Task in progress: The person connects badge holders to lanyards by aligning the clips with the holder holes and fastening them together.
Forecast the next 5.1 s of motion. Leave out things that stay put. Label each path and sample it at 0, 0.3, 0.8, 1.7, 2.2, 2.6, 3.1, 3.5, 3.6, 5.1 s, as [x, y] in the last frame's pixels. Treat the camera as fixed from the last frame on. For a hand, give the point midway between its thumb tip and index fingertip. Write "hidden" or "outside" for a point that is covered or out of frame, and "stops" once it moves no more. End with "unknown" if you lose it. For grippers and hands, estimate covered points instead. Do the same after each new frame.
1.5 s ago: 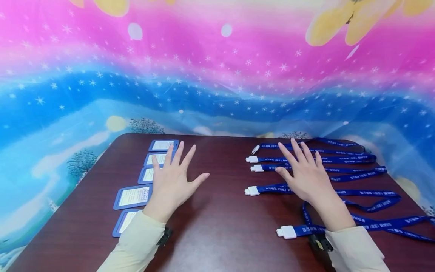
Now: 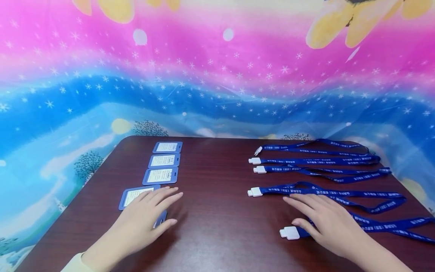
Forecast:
blue badge holder: [145, 224] [145, 224] [147, 223] [155, 223] [161, 223] [163, 222] [165, 221] stops
blue lanyard with white clip: [366, 225] [366, 225] [365, 228] [364, 228] [358, 229] [349, 227] [338, 225] [328, 223] [326, 223] [289, 215]
left hand: [182, 208] [172, 214] [163, 220] [166, 224] [171, 224] [173, 224] [176, 222] stops
right hand: [290, 211] [292, 230] [293, 237] [292, 236] [277, 234] [267, 230] [249, 226] [238, 224] [237, 223] [203, 222]

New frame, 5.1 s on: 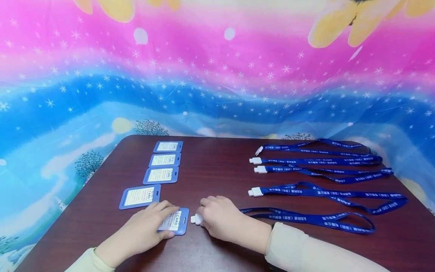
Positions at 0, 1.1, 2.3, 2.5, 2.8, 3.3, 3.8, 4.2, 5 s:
blue lanyard with white clip: [289, 217] [280, 217] stops
left hand: [179, 223] [178, 222] [178, 222] [178, 221] [177, 217] [176, 216] [176, 217] [175, 217] [160, 200]
right hand: [203, 221] [195, 217] [195, 221] [199, 216] [212, 206] [238, 192] [254, 189] [260, 194] [261, 195]

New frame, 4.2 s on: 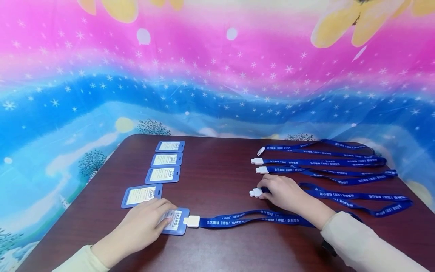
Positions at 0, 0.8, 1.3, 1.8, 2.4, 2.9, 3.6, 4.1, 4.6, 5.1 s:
blue badge holder: [142, 195] [145, 195] [144, 194] [148, 194] [158, 193] [166, 194] [175, 194] stops
blue lanyard with white clip: [331, 196] [332, 196] [330, 196] [330, 195] [330, 196] [331, 196] [331, 196] [325, 196] [310, 195] [290, 194]
left hand: [176, 217] [161, 200] [152, 197] [155, 197] [166, 195] [174, 196] [184, 195] stops

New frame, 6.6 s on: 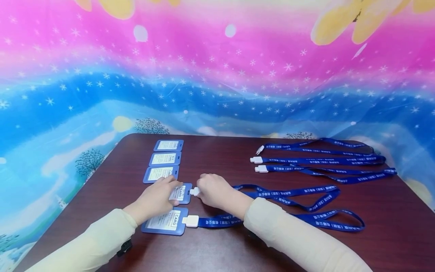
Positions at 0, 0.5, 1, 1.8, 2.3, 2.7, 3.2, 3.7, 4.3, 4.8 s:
left hand: [182, 195] [183, 195] [183, 196] [180, 189] [177, 189] [177, 188] [178, 190] [178, 188] [174, 175] [175, 173]
right hand: [199, 193] [198, 194] [197, 195] [205, 186] [229, 175] [247, 170] [262, 168] stops

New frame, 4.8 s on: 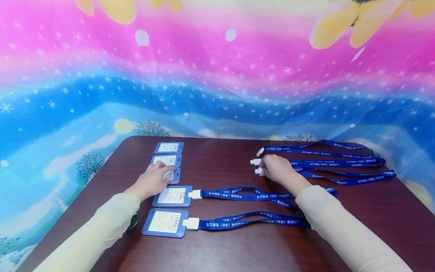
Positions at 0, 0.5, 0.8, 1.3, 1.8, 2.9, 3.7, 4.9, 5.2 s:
blue badge holder: [164, 175] [174, 176] stops
blue lanyard with white clip: [328, 176] [328, 176] [328, 176] [327, 176] [318, 178] [281, 178] [264, 176] stops
left hand: [175, 175] [185, 175] stops
right hand: [262, 171] [262, 171] [263, 171] [261, 172] [252, 174] [215, 175] [200, 175] [196, 174] [196, 174]

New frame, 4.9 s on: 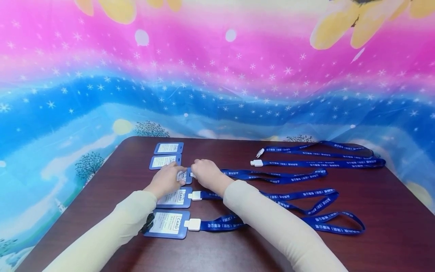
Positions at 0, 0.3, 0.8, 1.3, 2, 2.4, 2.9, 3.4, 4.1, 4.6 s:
left hand: [187, 177] [187, 177] [186, 176] [186, 177] [184, 174] [180, 171] [178, 171] [171, 166] [171, 159] [177, 159]
right hand: [196, 175] [195, 175] [194, 174] [193, 174] [211, 166] [235, 157] [255, 159] [258, 163] stops

